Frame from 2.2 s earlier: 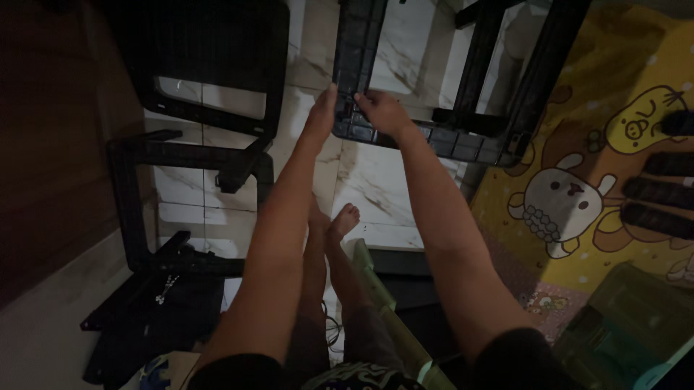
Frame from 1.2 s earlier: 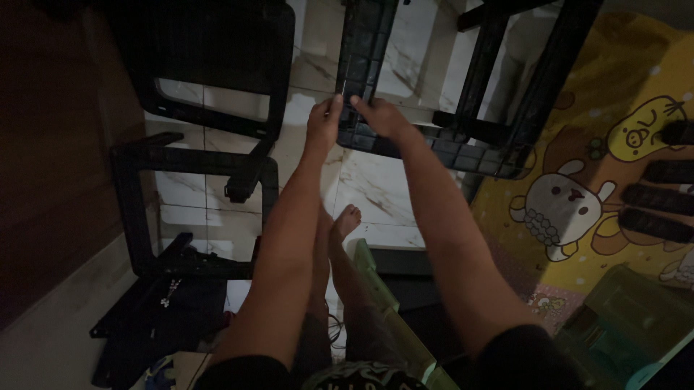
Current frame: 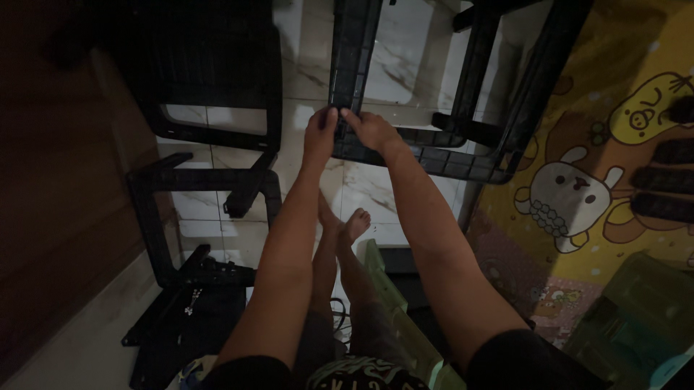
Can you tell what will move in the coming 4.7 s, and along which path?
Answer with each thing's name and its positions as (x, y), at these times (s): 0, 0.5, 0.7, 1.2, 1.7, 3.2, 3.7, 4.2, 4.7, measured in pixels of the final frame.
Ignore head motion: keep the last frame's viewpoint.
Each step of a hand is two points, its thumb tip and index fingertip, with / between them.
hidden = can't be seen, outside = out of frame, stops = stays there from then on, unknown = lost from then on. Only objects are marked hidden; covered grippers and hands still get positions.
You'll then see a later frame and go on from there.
black plastic rack frame: (447, 60) (446, 66) (442, 66) (441, 60) (415, 79) (388, 76) (378, 70) (383, 80) (375, 78)
left hand: (333, 111)/(332, 108) (331, 113)/(329, 110) (331, 112)/(330, 109) (323, 112)/(309, 104) (307, 114)/(263, 107) (443, 210)/(439, 165) (426, 180)/(428, 166) (434, 176)/(434, 165) (452, 154)/(429, 151)
right hand: (344, 111)/(356, 125) (339, 113)/(353, 124) (343, 116)/(369, 114) (507, 155)/(520, 156) (488, 174)/(478, 166) (466, 164)/(444, 157) (464, 165)/(451, 160) (467, 163)/(458, 161) (471, 162)/(442, 167)

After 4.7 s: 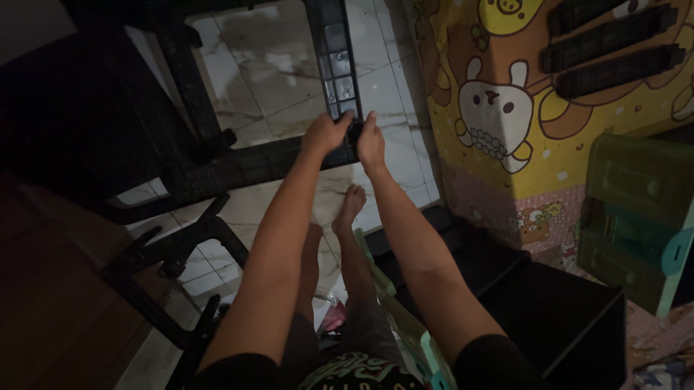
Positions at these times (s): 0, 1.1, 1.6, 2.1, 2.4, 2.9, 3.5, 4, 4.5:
black plastic rack frame: (236, 78) (238, 86) (239, 86) (257, 83) (276, 57) (241, 66) (237, 71) (227, 73) (223, 69)
left hand: (352, 114)/(336, 120) (357, 140)/(357, 134) (354, 145)/(348, 129) (349, 145)/(335, 111) (315, 164)/(313, 132) (351, 110)/(339, 95) (358, 90)/(350, 98) (362, 114)/(352, 109) (363, 109)/(345, 105)
right hand: (375, 112)/(361, 128) (355, 79)/(356, 105) (356, 83)/(358, 102) (367, 100)/(363, 114) (358, 130)/(366, 123) (386, 94)/(375, 105) (381, 93)/(376, 106) (375, 96)/(372, 109) (376, 97)/(366, 107)

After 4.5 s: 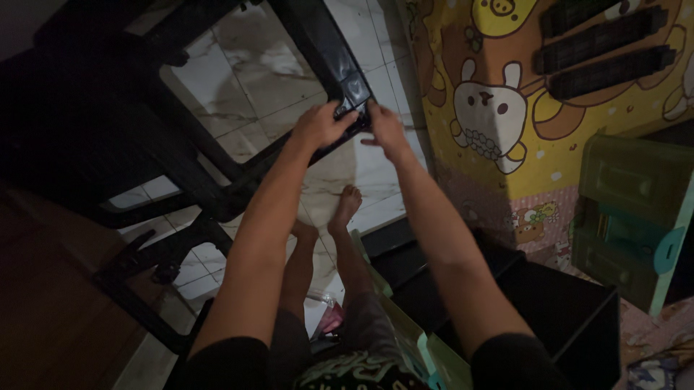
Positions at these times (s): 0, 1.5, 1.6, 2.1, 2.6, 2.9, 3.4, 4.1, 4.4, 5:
black plastic rack frame: (217, 76) (227, 82) (227, 83) (227, 81) (227, 89) (226, 91) (224, 95) (249, 111) (276, 101) (257, 70)
left hand: (357, 114)/(339, 110) (364, 99)/(350, 113) (367, 102)/(343, 115) (364, 101)/(347, 121) (367, 113)/(342, 125) (366, 113)/(344, 121) (360, 108)/(342, 126) (360, 139)/(348, 127) (358, 177)/(351, 163) (288, 184)/(292, 161)
right hand: (370, 101)/(360, 111) (377, 120)/(365, 118) (376, 118)/(363, 119) (375, 110)/(365, 126) (385, 127)/(365, 127) (384, 124)/(366, 124) (383, 126)/(367, 124) (357, 86)/(363, 84) (382, 101)/(376, 107) (353, 132)/(356, 131)

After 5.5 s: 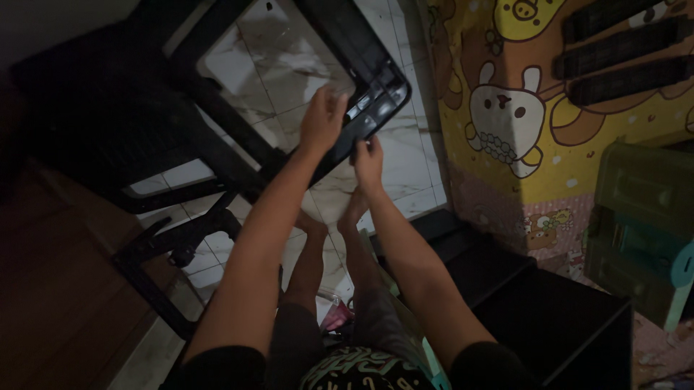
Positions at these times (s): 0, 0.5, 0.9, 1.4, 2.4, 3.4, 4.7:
black plastic rack frame: (266, 67) (259, 75) (255, 77) (251, 76) (238, 79) (265, 86) (249, 85)
left hand: (346, 97)/(333, 88) (379, 110)/(363, 101) (370, 117)/(364, 114) (370, 115)/(362, 114) (361, 84)/(361, 98) (377, 130)/(365, 145) (371, 104)/(354, 120)
right hand: (359, 139)/(357, 137) (397, 136)/(397, 128) (395, 100)/(393, 102) (390, 110)/(393, 100) (396, 77)/(384, 97) (394, 68)/(384, 77) (392, 84)/(387, 107)

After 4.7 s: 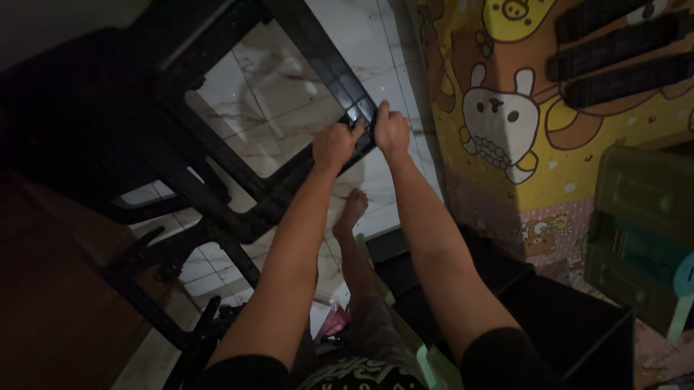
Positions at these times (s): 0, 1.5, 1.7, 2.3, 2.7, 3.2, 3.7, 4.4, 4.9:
black plastic rack frame: (239, 103) (292, 75) (285, 81) (238, 109) (238, 106) (266, 82) (266, 75) (249, 82) (259, 79)
left hand: (363, 120)/(347, 135) (329, 157)/(312, 168) (319, 125)/(318, 132) (348, 132)/(343, 145) (349, 130)/(341, 138) (345, 139)/(338, 137) (292, 150)/(282, 142) (356, 135)/(331, 152) (348, 155)/(326, 168)
right hand: (384, 100)/(380, 121) (383, 158)/(380, 156) (425, 127)/(429, 123) (374, 136)/(370, 151) (371, 131)/(368, 145) (389, 127)/(378, 128) (394, 118)/(389, 131) (377, 114)/(368, 139) (384, 114)/(373, 109)

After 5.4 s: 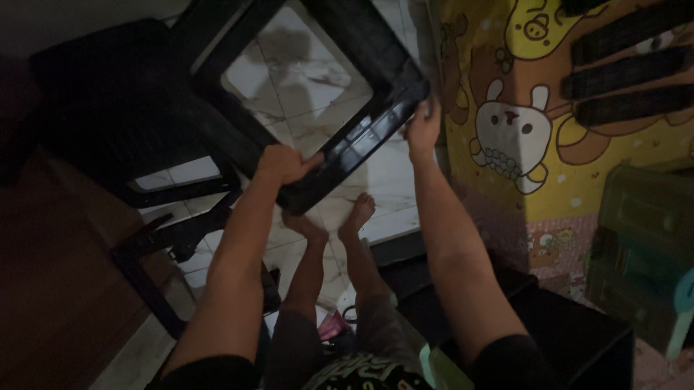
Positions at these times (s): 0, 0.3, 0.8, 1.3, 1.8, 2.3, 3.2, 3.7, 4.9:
black plastic rack frame: (295, 67) (259, 88) (260, 104) (267, 94) (295, 48) (301, 48) (296, 42) (293, 50) (224, 181)
left hand: (320, 158)/(292, 171) (370, 122)/(361, 130) (377, 155)/(363, 153) (371, 159)/(354, 158) (218, 141)/(201, 141) (253, 134)/(218, 137) (258, 134)/(220, 131) (239, 131)/(210, 131) (248, 254)/(231, 214)
right hand: (421, 102)/(431, 94) (415, 119)/(411, 122) (407, 109)/(399, 126) (377, 124)/(390, 122) (413, 93)/(419, 98) (389, 93)/(425, 73) (385, 94)/(423, 67) (401, 104)/(426, 91) (247, 258)/(236, 222)

